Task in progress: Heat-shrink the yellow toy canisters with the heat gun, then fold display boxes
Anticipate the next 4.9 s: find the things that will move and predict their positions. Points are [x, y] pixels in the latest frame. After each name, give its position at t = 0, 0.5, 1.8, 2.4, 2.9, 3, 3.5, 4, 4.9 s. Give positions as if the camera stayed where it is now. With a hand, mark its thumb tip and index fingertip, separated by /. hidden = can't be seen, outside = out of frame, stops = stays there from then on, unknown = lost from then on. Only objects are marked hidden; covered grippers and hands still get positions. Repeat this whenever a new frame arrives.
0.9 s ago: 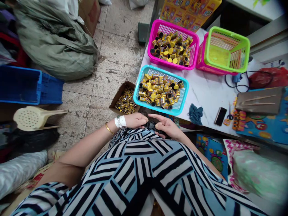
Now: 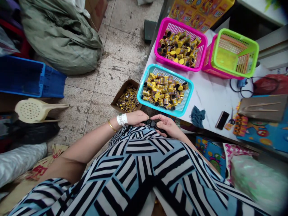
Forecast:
left hand: [149, 121]/[143, 124] [138, 119]/[136, 121] [112, 123]/[115, 131] [113, 132]/[111, 140] [111, 138]/[108, 141] [112, 139]/[109, 142] [110, 137]/[110, 141] [130, 115]/[128, 119] [128, 138]/[124, 128]
right hand: [157, 124]/[153, 119] [155, 120]/[154, 117] [118, 133]/[118, 129] [116, 141]/[114, 133] [112, 145]/[113, 136] [115, 145]/[118, 136] [121, 135]/[126, 136] [133, 124]/[141, 129] [129, 130]/[132, 132]

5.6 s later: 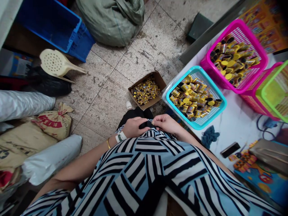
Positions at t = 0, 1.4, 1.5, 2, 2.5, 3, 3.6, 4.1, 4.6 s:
left hand: [149, 128]/[148, 122] [155, 123]/[154, 116] [156, 123]/[153, 118] [152, 121]/[148, 118] [147, 120]/[147, 118] [148, 118]/[147, 119] [145, 115]/[144, 123] [142, 117]/[140, 119] [140, 115]/[138, 116]
right hand: [152, 124]/[154, 126] [153, 115]/[154, 114] [152, 114]/[152, 112] [151, 123]/[150, 117] [150, 122]/[148, 117] [150, 122]/[150, 119] [150, 121]/[149, 117] [151, 118]/[152, 117] [148, 121]/[147, 119]

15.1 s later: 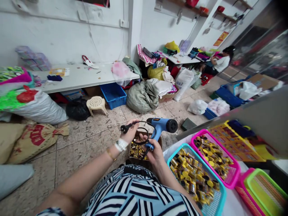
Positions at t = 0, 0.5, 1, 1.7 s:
blue heat gun: [159, 127] [160, 130] [164, 133] [164, 132]
left hand: [139, 124]/[139, 122] [142, 146]/[142, 146] [138, 146]/[136, 147] [133, 158]/[135, 163]
right hand: [149, 140]/[150, 138] [152, 136]/[153, 136] [160, 134]/[160, 135] [160, 134]/[160, 134]

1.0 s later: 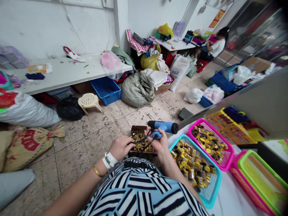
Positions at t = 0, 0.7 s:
left hand: [135, 145]/[134, 145] [131, 161]/[134, 165]

